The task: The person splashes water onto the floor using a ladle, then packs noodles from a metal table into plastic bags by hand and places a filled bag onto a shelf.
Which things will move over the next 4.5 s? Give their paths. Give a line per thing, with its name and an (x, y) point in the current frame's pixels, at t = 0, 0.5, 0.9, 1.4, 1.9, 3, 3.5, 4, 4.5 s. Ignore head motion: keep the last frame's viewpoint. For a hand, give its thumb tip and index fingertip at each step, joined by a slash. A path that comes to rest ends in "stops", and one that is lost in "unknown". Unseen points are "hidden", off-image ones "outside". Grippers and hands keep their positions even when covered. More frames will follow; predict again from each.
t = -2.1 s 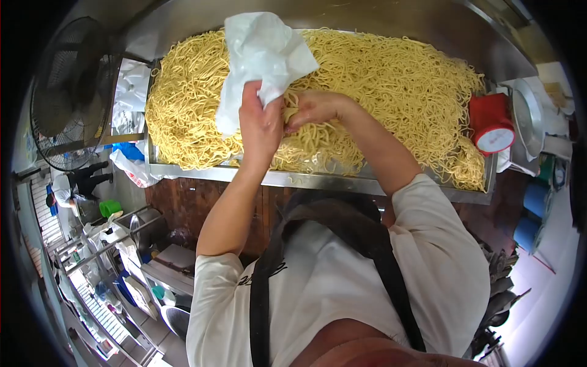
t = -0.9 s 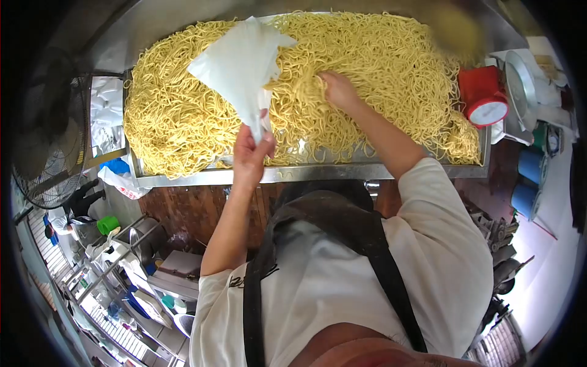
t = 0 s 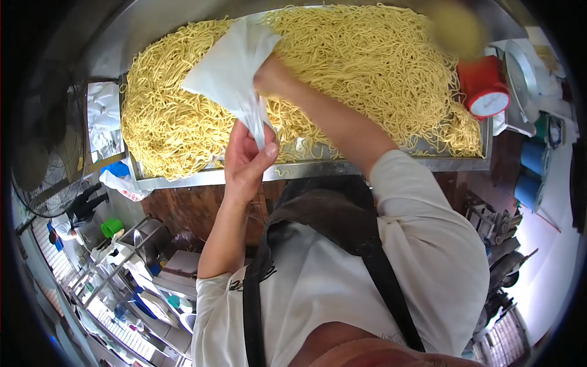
white plastic bag: (231, 69) (232, 56) (246, 53) (242, 59) (244, 52) (251, 68) (235, 70) (235, 62) (218, 71)
bunch of yellow noodles: (304, 74) (346, 75) (374, 78) (447, 50) (350, 56) (356, 61) (483, 46) (337, 85) (307, 90)
left hand: (271, 145)/(257, 106) (221, 133)/(204, 100) (238, 130)/(218, 95) (233, 136)/(215, 100) (246, 126)/(225, 94) (352, 95)/(343, 76) (304, 104)/(297, 101) (244, 100)/(246, 90) (218, 121)/(215, 106)
right hand: (247, 80)/(244, 65) (400, 92)/(406, 61) (380, 83)/(377, 65) (471, 40)/(471, 26) (378, 73)/(382, 60) (381, 60)/(374, 41) (492, 41)/(493, 36) (358, 97)/(349, 70) (321, 94)/(314, 74)

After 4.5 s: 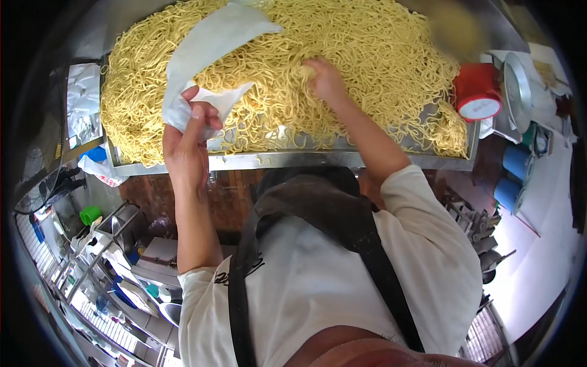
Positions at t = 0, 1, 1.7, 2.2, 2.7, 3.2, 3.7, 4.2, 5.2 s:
white plastic bag: (204, 53) (204, 66) (198, 63) (183, 94) (209, 87) (209, 81) (216, 92) (191, 145) (197, 141)
bunch of yellow noodles: (295, 78) (279, 76) (303, 90) (207, 81) (225, 82) (250, 76) (247, 99) (223, 79) (224, 108)
left hand: (200, 108)/(198, 91) (253, 88)/(245, 77) (206, 102)/(207, 90) (225, 147)/(199, 88) (241, 161)/(217, 79) (206, 140)/(192, 73) (166, 139)/(152, 81) (167, 194)/(140, 91) (141, 152)/(121, 117)
right hand: (310, 83)/(304, 62) (293, 79)/(288, 58) (321, 96)/(316, 75) (226, 88)/(211, 55) (222, 82)/(214, 71) (273, 89)/(271, 70) (276, 96)/(261, 76) (192, 123)/(180, 103) (261, 92)/(247, 68)

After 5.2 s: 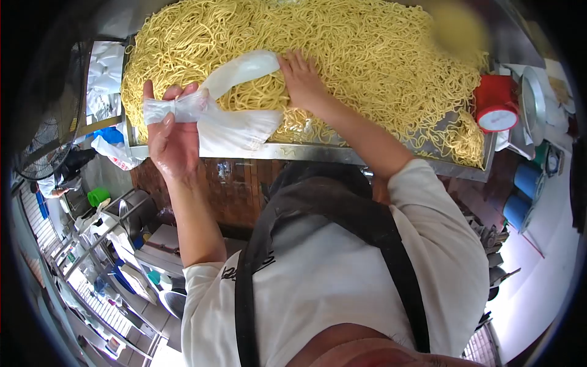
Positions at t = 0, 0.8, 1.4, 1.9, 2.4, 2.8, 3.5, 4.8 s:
white plastic bag: (234, 115) (226, 118) (232, 121) (227, 122) (245, 120) (229, 113) (249, 112) (270, 113)
bunch of yellow noodles: (255, 94) (260, 89) (254, 89) (243, 111) (230, 100) (214, 87) (240, 106) (251, 135)
left hand: (173, 116)/(154, 81) (238, 110)/(231, 93) (227, 107)/(224, 95) (209, 129)/(198, 114) (185, 99)/(196, 78) (149, 121)/(155, 86) (240, 118)/(232, 116) (156, 255)/(159, 188)
right hand: (293, 82)/(282, 56) (311, 61)/(301, 38) (411, 24)/(413, 14) (287, 79)/(270, 57) (224, 105)/(217, 92) (265, 95)/(246, 69) (306, 50)/(304, 40) (369, 69)/(362, 62)

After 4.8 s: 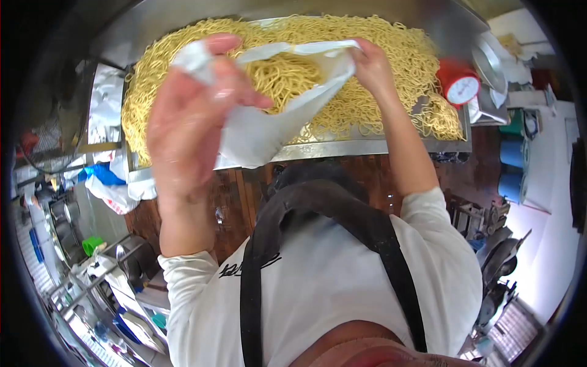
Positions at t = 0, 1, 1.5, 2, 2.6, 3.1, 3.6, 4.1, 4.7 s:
white plastic bag: (271, 115) (513, 70) (503, 73) (506, 76) (510, 72) (501, 77) stops
bunch of yellow noodles: (280, 78) (515, 59) (508, 65) (507, 59) (505, 53) (513, 34) hidden (455, 46) (481, 56)
right hand: (348, 48)/(342, 45) (552, 85)/(548, 82) (536, 81)/(535, 75) (511, 68)/(506, 60) (533, 59)/(532, 52) unknown

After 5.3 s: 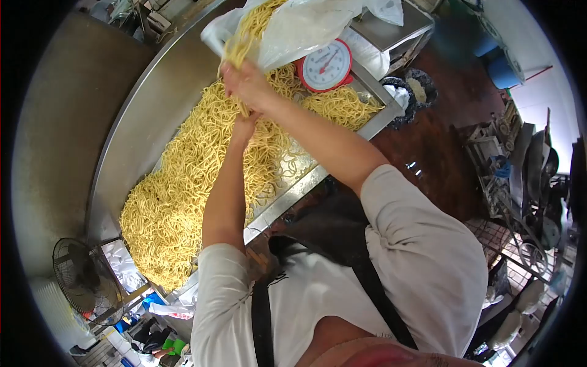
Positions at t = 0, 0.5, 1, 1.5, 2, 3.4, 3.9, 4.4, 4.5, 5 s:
white plastic bag: (293, 29) (293, 29) (293, 29) (267, 19) (284, 1) (300, 10) (295, 19) (227, 115) (245, 167) (223, 240)
bunch of yellow noodles: (240, 53) (224, 65) (236, 7) (263, 1) outside outside (270, 21) (230, 121) (223, 147) (210, 253)
left hand: (254, 108)/(253, 106) (225, 101)/(220, 89) (190, 170)/(187, 166) (218, 12)/(216, 16) outside outside outside (42, 159)/(57, 113) (157, 168)/(177, 154) (178, 241)/(187, 227)
right hand: (225, 70)/(228, 66) (212, 80)/(211, 81) outside outside (319, 7)/(325, 3) outside outside unknown

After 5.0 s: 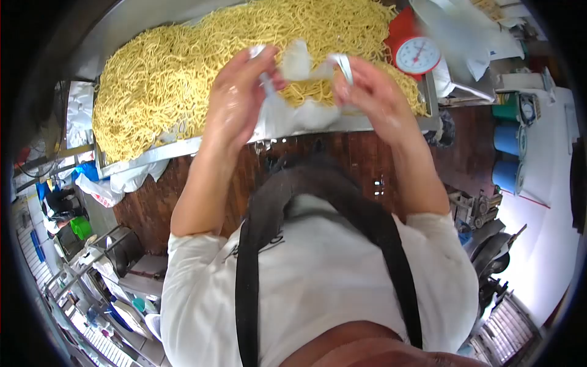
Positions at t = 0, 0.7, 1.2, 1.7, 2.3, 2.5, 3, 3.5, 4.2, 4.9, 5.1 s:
white plastic bag: (298, 99) (274, 112) (292, 97) (284, 98) (287, 97) (293, 96) (291, 92) (273, 101) (282, 62) (279, 101) (279, 100)
left hand: (262, 52)/(276, 52) (276, 86)/(277, 76) (277, 71)/(283, 70) (278, 106)/(265, 84) (276, 78)/(282, 76) (286, 73)/(292, 72) (285, 68)/(288, 65) (245, 138)/(253, 139) (268, 64)/(283, 62) (275, 105)/(278, 99) (270, 105)/(273, 97)
right hand: (337, 91)/(328, 67) (242, 87)/(247, 73) (280, 119)/(282, 85) (286, 81)/(281, 80) (303, 118)/(307, 76) (292, 114)/(300, 80) (284, 101)/(279, 86) (275, 81)/(271, 87) (288, 87)/(282, 70) (273, 87)/(276, 86) (275, 97)/(274, 91)

